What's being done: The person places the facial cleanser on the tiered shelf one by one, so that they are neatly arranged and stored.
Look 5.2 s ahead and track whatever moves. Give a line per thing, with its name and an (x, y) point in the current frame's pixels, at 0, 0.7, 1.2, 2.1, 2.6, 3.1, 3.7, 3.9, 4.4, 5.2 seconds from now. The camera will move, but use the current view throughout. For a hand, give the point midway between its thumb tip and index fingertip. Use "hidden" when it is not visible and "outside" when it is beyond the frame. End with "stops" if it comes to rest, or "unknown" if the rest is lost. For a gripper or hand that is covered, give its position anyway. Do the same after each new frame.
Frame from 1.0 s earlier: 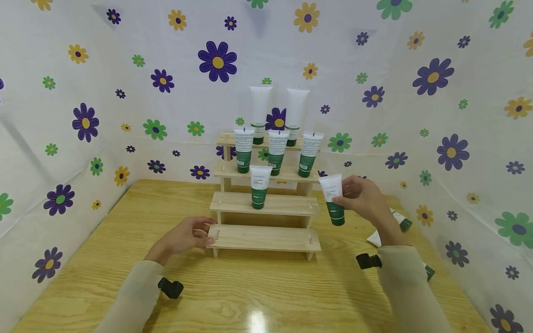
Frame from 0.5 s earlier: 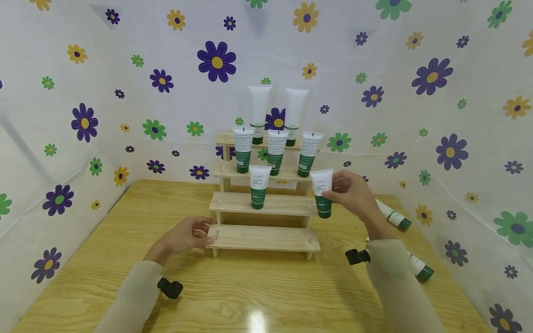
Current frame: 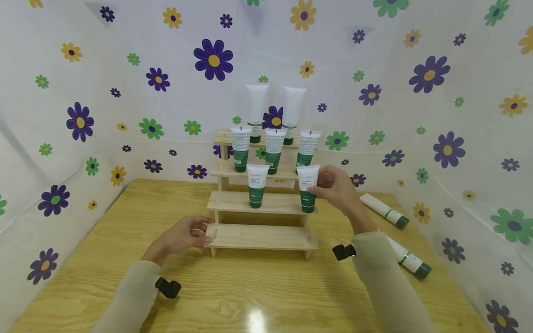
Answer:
short white and green cleanser tube: (307, 189) (295, 187) (291, 187) stops
long white tube with green cap: (402, 254) (402, 254) (402, 254) (402, 254) (402, 254) (402, 254) (402, 254) (402, 254) (392, 250) (384, 245)
right hand: (311, 182) (299, 181) (297, 182) (294, 181) (300, 179) (345, 194) (379, 225) (387, 232) (395, 247) (387, 243)

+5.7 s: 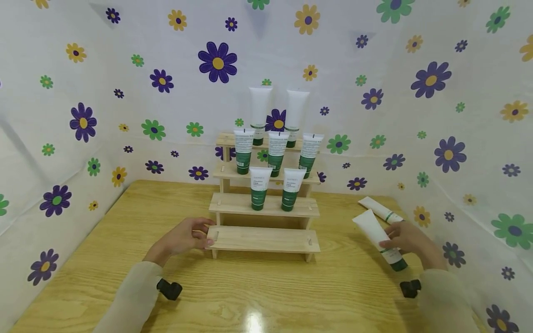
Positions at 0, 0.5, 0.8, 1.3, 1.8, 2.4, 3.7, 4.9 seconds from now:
long white tube with green cap: (381, 240) (369, 230) (359, 224) (344, 216) (328, 215) (311, 216) (281, 216) (264, 217)
right hand: (380, 237) (368, 226) (359, 221) (341, 213) (326, 212) (311, 213) (283, 215) (266, 215)

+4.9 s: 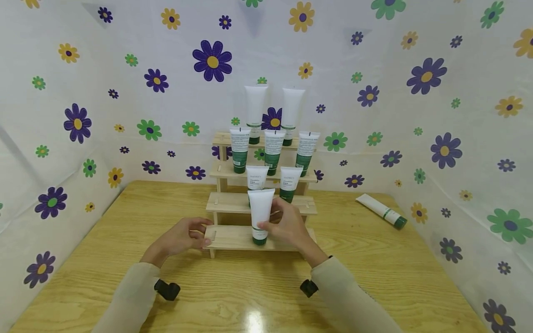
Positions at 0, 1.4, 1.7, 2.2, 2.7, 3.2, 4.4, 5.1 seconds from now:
right hand: (263, 214) (258, 217) (257, 218) (257, 218) (268, 224) (324, 216) unknown

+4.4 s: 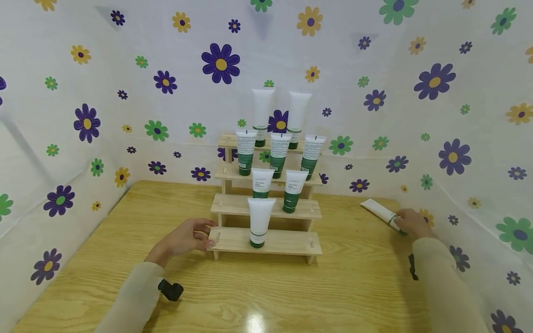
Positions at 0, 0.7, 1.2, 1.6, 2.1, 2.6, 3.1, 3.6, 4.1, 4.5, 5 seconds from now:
long white tube with green cap: hidden (382, 219) (377, 220) (372, 212) (369, 209) (359, 208) (342, 208) (328, 212) (317, 213) (305, 219) (297, 221)

